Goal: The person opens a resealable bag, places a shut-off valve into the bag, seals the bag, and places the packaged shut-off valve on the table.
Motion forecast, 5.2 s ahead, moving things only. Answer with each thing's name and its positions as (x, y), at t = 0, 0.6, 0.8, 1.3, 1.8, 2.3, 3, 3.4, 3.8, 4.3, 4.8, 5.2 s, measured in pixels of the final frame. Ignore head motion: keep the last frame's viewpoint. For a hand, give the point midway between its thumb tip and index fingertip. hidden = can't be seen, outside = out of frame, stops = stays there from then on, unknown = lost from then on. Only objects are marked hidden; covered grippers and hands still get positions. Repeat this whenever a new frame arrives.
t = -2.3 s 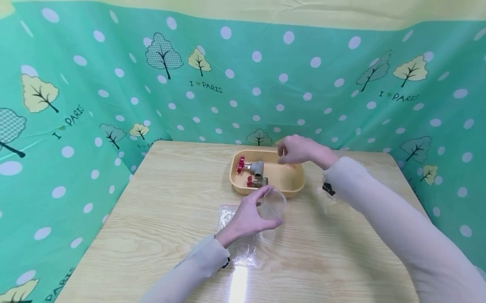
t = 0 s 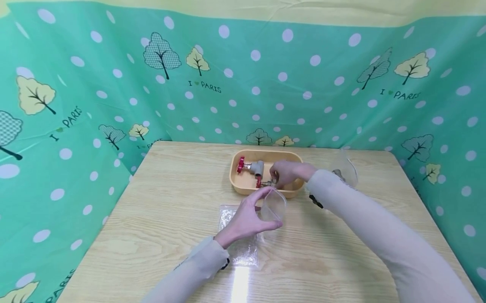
brass shut-off valve with red handwheel: (267, 183) (267, 183) (267, 182) (270, 178) (277, 171) (280, 164) (287, 162) (288, 172) (287, 184) (284, 192) (284, 196) (282, 198)
right hand: (274, 187) (274, 185) (273, 183) (272, 179) (276, 170) (278, 163) (286, 162) (288, 172) (287, 183) (287, 189) stops

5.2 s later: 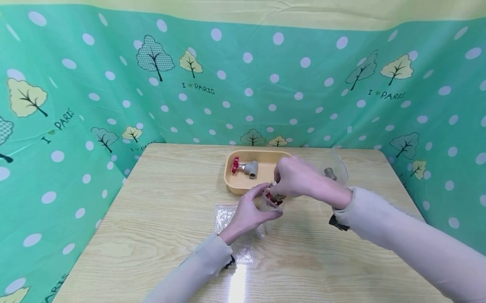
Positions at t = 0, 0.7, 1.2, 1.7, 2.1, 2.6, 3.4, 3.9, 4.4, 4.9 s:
brass shut-off valve with red handwheel: (275, 195) (272, 199) (271, 200) (271, 203) (272, 203) (271, 203) (269, 205) (267, 206) stops
right hand: (278, 189) (276, 195) (277, 197) (278, 198) (278, 198) (278, 198) (274, 201) stops

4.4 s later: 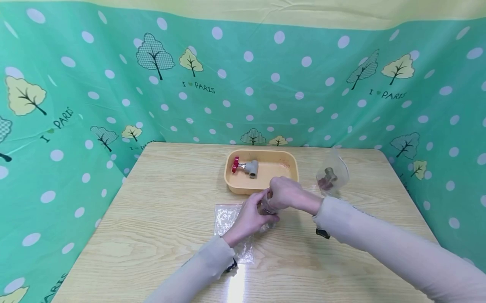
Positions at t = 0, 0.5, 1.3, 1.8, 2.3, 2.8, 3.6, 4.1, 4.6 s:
brass shut-off valve with red handwheel: (267, 207) (266, 208) (270, 215) (270, 216) (269, 214) (271, 217) (275, 220) stops
left hand: (275, 206) (275, 205) (267, 198) (266, 189) (265, 190) (261, 198) (258, 205) stops
right hand: (274, 201) (273, 201) (273, 204) (274, 216) (279, 212) (288, 209) (289, 203) (288, 201) (269, 203)

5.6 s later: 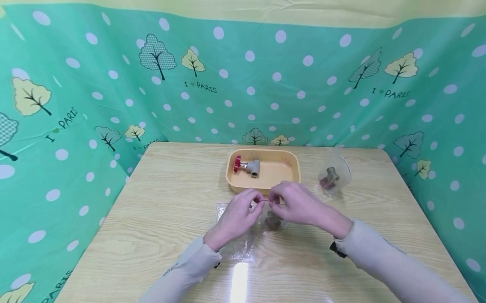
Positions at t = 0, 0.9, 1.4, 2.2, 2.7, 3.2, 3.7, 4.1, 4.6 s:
right hand: (268, 206) (272, 207) (276, 207) (273, 207) (279, 208) (277, 207) (284, 208) stops

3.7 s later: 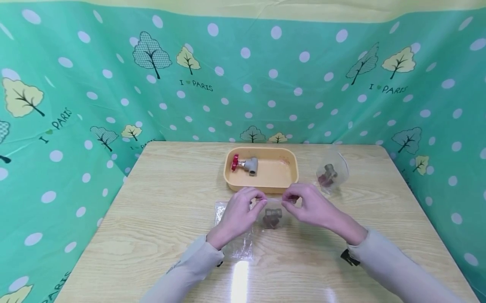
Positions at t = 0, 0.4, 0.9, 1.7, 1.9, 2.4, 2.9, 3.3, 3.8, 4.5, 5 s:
brass shut-off valve with red handwheel: (273, 218) (272, 218) (273, 217) (274, 218) (273, 217) (273, 217) (272, 217) (272, 217) (273, 218) (280, 215) (290, 213)
clear resealable plastic bag: (273, 214) (272, 214) (273, 213) (274, 214) (273, 213) (273, 214) (272, 213) (272, 213) (274, 214) (281, 211) (291, 209)
left hand: (264, 202) (264, 202) (264, 202) (273, 204) (270, 204) (258, 203) (254, 200) (254, 200) (249, 200) (245, 217) (248, 224)
right hand: (281, 206) (282, 206) (285, 206) (274, 205) (275, 205) (274, 206) (273, 206) (270, 209) (273, 209) (281, 205) (292, 202)

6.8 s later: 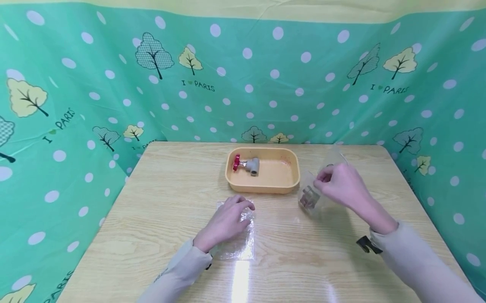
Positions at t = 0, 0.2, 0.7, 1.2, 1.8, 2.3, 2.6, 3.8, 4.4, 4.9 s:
brass shut-off valve with red handwheel: (309, 199) (310, 195) (312, 186) (312, 180) stops
clear resealable plastic bag: (312, 194) (314, 191) (316, 182) (316, 177) stops
left hand: (250, 218) (250, 217) (249, 218) (249, 217) (248, 218) (247, 218) (247, 218) (243, 216) (231, 215) (227, 220)
right hand: (316, 186) (318, 182) (321, 172) (321, 166) (326, 164) (324, 164) (325, 165) (324, 163) (309, 170) (280, 213)

